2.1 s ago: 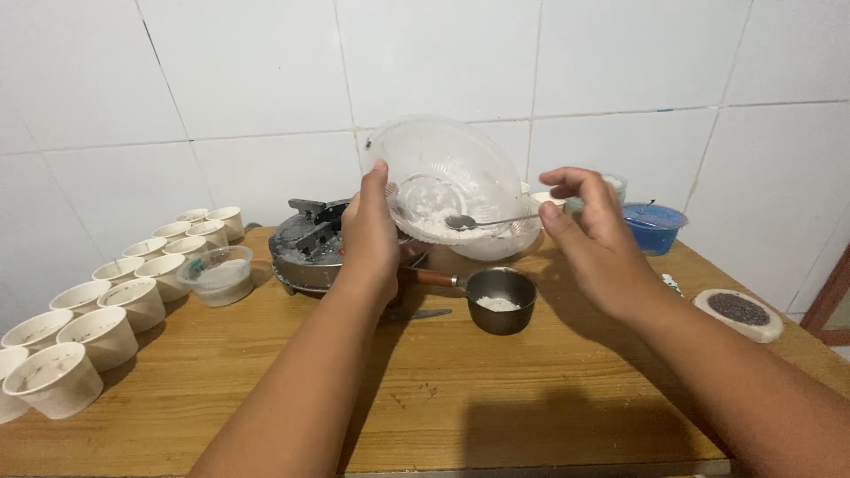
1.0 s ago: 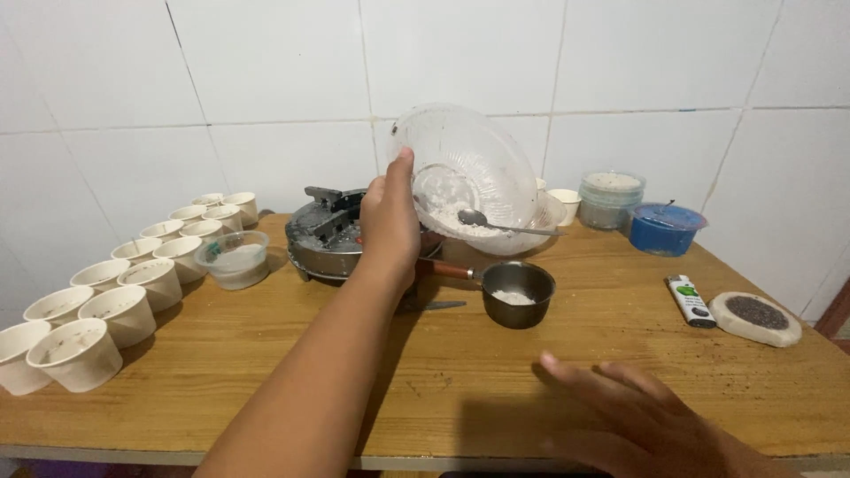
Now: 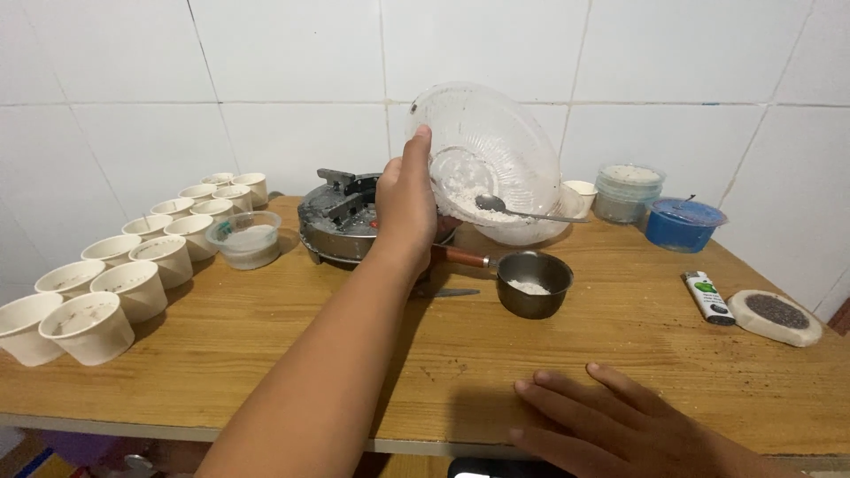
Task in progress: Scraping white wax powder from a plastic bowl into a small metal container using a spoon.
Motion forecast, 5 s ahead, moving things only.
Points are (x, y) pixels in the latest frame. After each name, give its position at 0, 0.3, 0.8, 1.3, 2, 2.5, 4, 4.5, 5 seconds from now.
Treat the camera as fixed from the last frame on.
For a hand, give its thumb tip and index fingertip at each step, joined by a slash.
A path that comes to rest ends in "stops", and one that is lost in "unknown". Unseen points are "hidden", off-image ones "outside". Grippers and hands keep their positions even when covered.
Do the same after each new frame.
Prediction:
right hand: (558, 459)/(519, 429) (561, 449)/(521, 426) outside/(560, 438) outside/(556, 452) outside/(556, 441) outside/(571, 461) outside/(577, 409) outside/(571, 419) outside

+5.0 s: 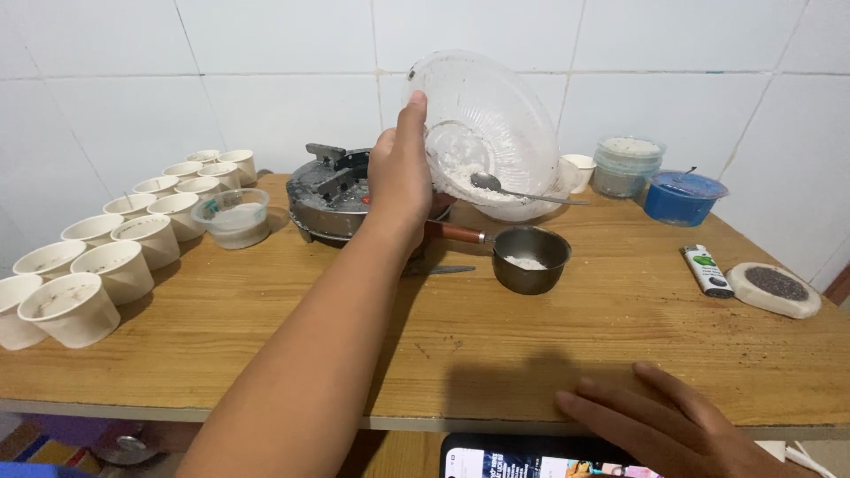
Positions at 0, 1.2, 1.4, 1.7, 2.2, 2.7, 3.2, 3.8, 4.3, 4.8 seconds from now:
clear plastic bowl of white wax powder: (482, 129) (481, 130) (482, 129) (476, 128) (478, 126) (476, 124) (477, 127) (494, 130) (516, 142) (528, 157)
long metal spoon: (526, 195) (524, 196) (523, 195) (526, 182) (526, 185) (524, 184) (526, 185) (541, 187) (583, 196) (587, 157)
left hand: (416, 96)/(434, 139) (416, 96)/(433, 141) (414, 97)/(435, 132) (403, 98)/(437, 134) (401, 96)/(431, 134) (397, 95)/(428, 133) (399, 96)/(433, 137) (423, 112)/(446, 138) (443, 104)/(465, 128) (460, 107)/(477, 135)
right hand: outside/(539, 460) outside/(562, 407) outside/(564, 400) outside/(551, 412) outside/(465, 441) (531, 474)/(485, 425) (670, 349)/(613, 309) (644, 322)/(658, 317) (616, 196)/(614, 128) (656, 143)/(630, 152)

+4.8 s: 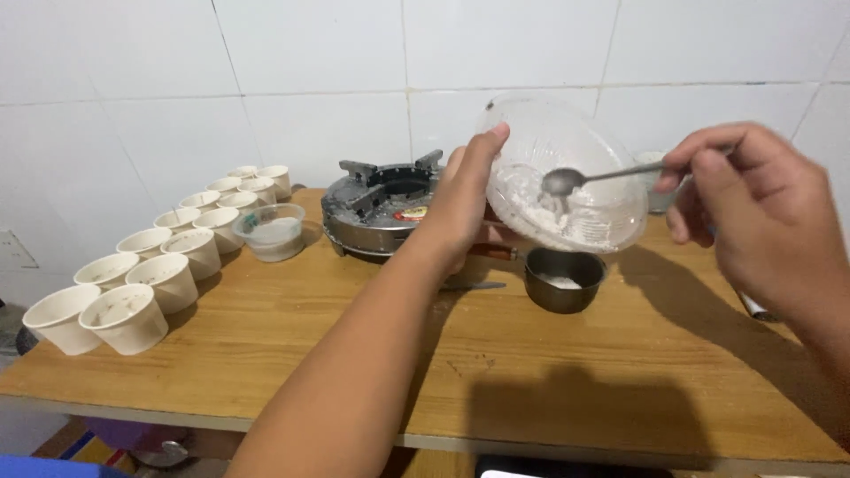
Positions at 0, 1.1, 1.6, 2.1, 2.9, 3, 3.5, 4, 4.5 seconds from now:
clear plastic bowl of white wax powder: (563, 173) (548, 172) (554, 175) (563, 176) (512, 134) (502, 129) (497, 125) (501, 128) (516, 139)
long metal spoon: (624, 171) (622, 210) (616, 210) (625, 196) (678, 196) (684, 196) (619, 238) (614, 233) (663, 190)
left hand: (497, 125)/(510, 151) (481, 128)/(501, 151) (492, 129)/(514, 152) (500, 128)/(516, 154) (472, 116)/(454, 140) (463, 112)/(441, 138) (456, 111)/(439, 136) (459, 112)/(442, 140) (463, 115)/(460, 157)
right hand: (698, 157)/(670, 167) (678, 178)/(649, 199) (670, 176)/(644, 197) (702, 152)/(670, 184) (745, 140)/(725, 177) (735, 146)/(717, 184) (683, 178)/(661, 215) (683, 192)/(650, 224) (761, 139)/(721, 170)

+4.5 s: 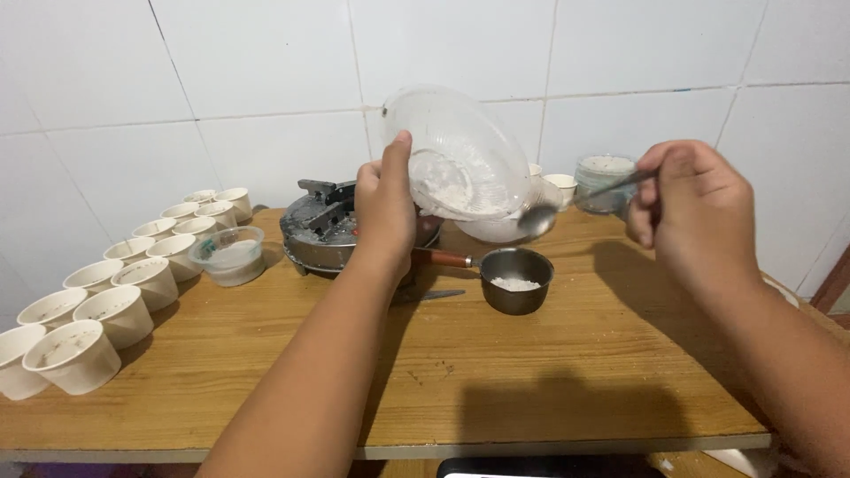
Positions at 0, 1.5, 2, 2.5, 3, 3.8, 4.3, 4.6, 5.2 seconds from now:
long metal spoon: (594, 194) (538, 162) stops
left hand: (402, 134)/(405, 173) (385, 139)/(421, 153) stops
right hand: (670, 144)/(640, 173) outside/(504, 397) outside outside outside outside outside/(482, 405) outside/(532, 476) outside/(483, 408)

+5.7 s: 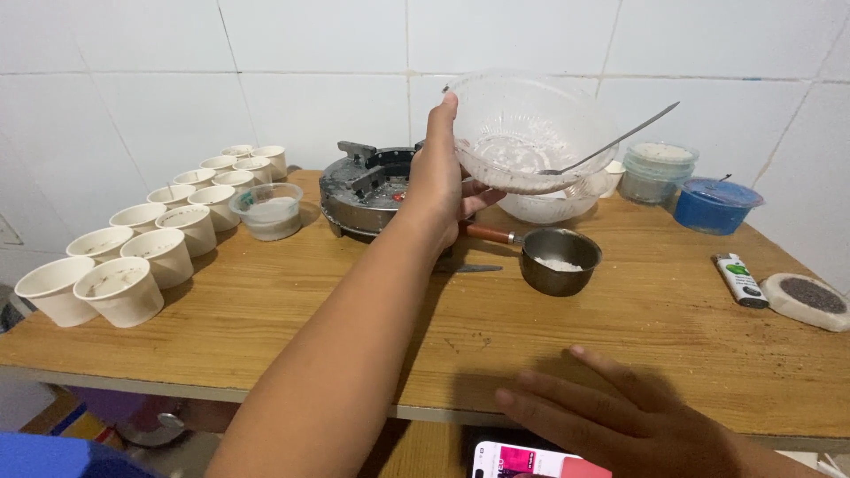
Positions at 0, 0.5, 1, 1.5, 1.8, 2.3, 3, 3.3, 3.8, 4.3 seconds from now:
clear plastic bowl of white wax powder: (533, 133) (533, 134) (534, 134) (553, 145) (542, 149) (559, 159) (572, 151) (573, 148) (568, 153) (573, 144)
long metal spoon: (612, 143) (614, 145) (615, 144) (624, 172) (611, 171) (602, 179) (601, 137) (633, 122) (641, 155) (652, 132)
left hand: (449, 99)/(480, 119) (451, 98)/(480, 122) (450, 98)/(482, 120) (475, 99)/(493, 135) (473, 102)/(490, 127) (498, 98)/(489, 133) (514, 111)/(511, 96) (503, 115)/(514, 95) (515, 120)/(514, 96) (533, 106)/(523, 88)
right hand: outside/(509, 404) (559, 468)/(530, 375) outside/(501, 406) (720, 194)/(802, 27) (669, 169)/(718, 65) (629, 151)/(618, 148) (638, 138)/(611, 138) (665, 117)/(637, 118) (646, 142)/(632, 154) (674, 128)/(641, 142)

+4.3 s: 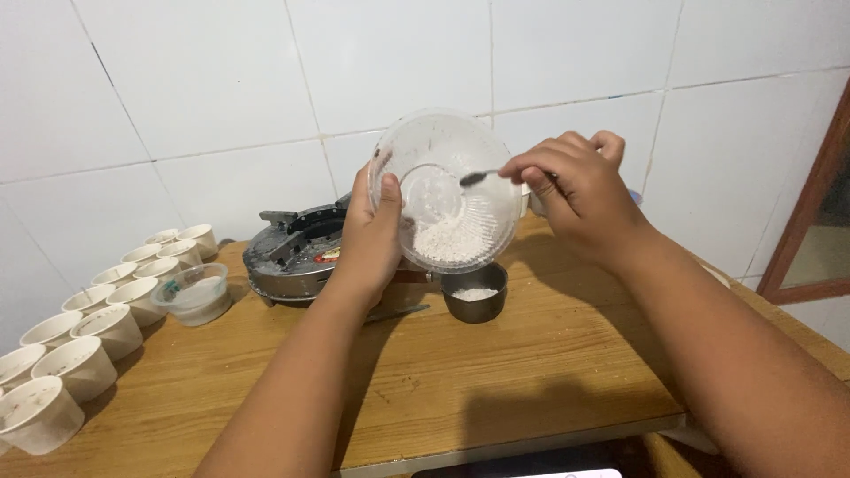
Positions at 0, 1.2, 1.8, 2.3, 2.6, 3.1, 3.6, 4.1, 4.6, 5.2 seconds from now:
clear plastic bowl of white wax powder: (446, 191) (455, 196) (460, 198) stops
long metal spoon: (509, 170) (488, 185) (476, 217) (480, 209) (479, 209) (486, 205) (475, 221) (477, 215) (488, 205) (483, 213)
left hand: (397, 169)/(398, 149) (392, 172)/(405, 152) (394, 170)/(410, 152) stops
right hand: (521, 166)/(506, 178) (507, 167)/(492, 183) (484, 217)/(472, 223) (487, 201)/(476, 216) (483, 198)/(472, 215) (495, 191)/(481, 214) (477, 204)/(466, 228) (479, 193)/(471, 220) (491, 192)/(482, 216) (500, 188)/(486, 219)

